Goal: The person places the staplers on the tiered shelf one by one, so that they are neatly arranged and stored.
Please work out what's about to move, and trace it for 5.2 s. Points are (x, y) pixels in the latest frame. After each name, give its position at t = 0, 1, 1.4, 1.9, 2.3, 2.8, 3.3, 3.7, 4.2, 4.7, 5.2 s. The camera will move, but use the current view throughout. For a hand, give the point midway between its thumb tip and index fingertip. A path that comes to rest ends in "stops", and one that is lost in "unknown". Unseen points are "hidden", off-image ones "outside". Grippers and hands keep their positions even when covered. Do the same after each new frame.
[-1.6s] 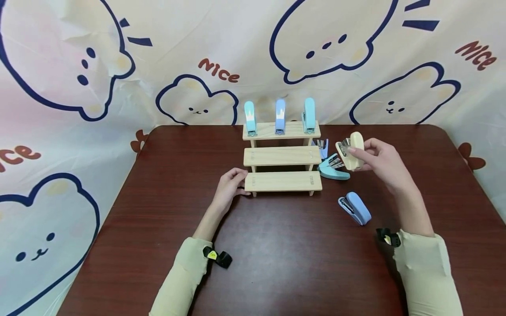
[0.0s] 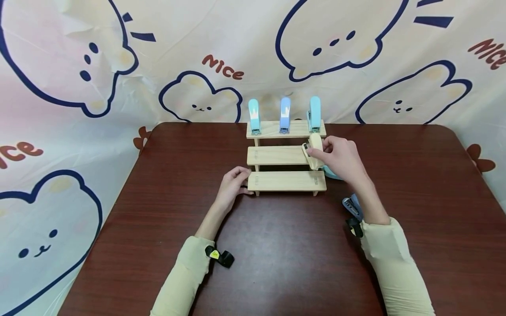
right hand: (309, 153) (306, 150) (314, 152) (314, 152) (312, 151) (305, 147) (305, 151) (308, 148) (310, 154) (315, 165) (341, 166)

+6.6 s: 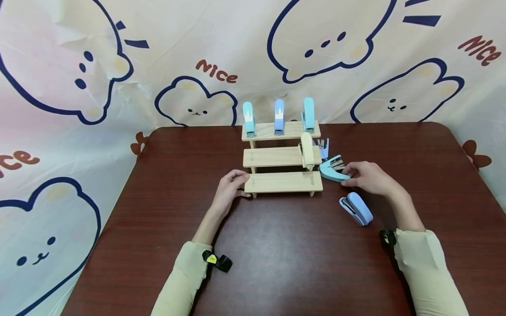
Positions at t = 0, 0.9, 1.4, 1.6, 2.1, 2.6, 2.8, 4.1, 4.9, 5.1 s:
turquoise stapler: (333, 170) (347, 172) (351, 170) (351, 170) (348, 173) (350, 175) (348, 176) (361, 158) (359, 154) (353, 154)
right hand: (338, 179) (349, 162) (347, 156) (345, 158) (340, 171) (339, 172) (338, 171) (355, 155) (354, 153) (351, 152)

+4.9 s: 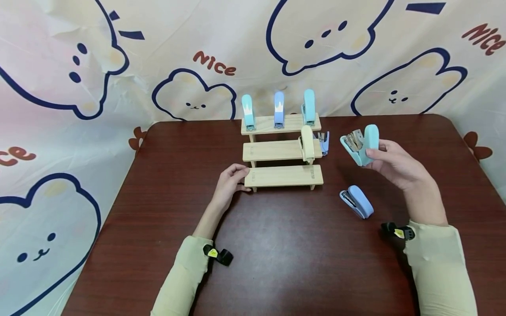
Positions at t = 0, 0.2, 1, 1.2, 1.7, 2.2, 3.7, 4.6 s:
turquoise stapler: (361, 147) (355, 147) (348, 140) (337, 141) (309, 136) (298, 131) (276, 146) (277, 142)
right hand: (355, 147) (352, 146) (350, 130) (340, 137) (304, 128) (295, 118) (272, 139) (274, 143)

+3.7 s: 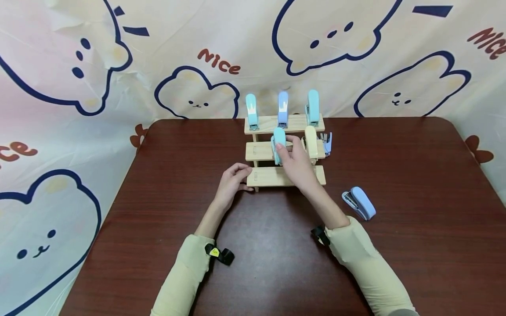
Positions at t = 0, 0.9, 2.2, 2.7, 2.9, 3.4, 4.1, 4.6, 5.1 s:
periwinkle blue stapler: (360, 203) (360, 203) (360, 203) (360, 203) (360, 203) (360, 203) (360, 203) (364, 205) (357, 193)
right hand: (275, 139) (278, 143) (278, 148) (277, 147) (278, 147) (302, 145) (343, 178) (344, 192) (345, 182)

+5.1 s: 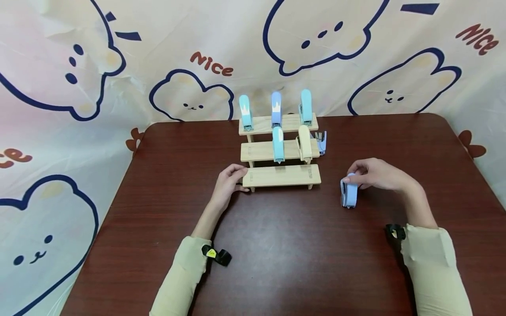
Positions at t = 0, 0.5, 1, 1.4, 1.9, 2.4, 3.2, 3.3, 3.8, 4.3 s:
periwinkle blue stapler: (349, 190) (349, 175) (349, 173) (352, 165) (360, 144) (362, 142) (330, 125) (324, 124) (284, 133) (253, 143)
right hand: (340, 180) (343, 169) (342, 174) (345, 166) (353, 139) (355, 135) (323, 118) (316, 118) (276, 127) (246, 144)

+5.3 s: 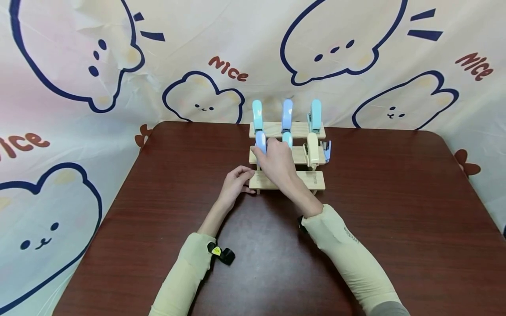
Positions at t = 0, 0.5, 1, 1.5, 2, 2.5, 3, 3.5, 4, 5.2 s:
periwinkle blue stapler: (327, 152) (327, 152) (327, 152) (327, 152) (327, 152) (327, 152) (327, 152) (327, 152) (326, 148) (344, 153)
right hand: (252, 150) (252, 152) (251, 154) (251, 150) (261, 144) (306, 131) (338, 138) (328, 150) (323, 148) (340, 158)

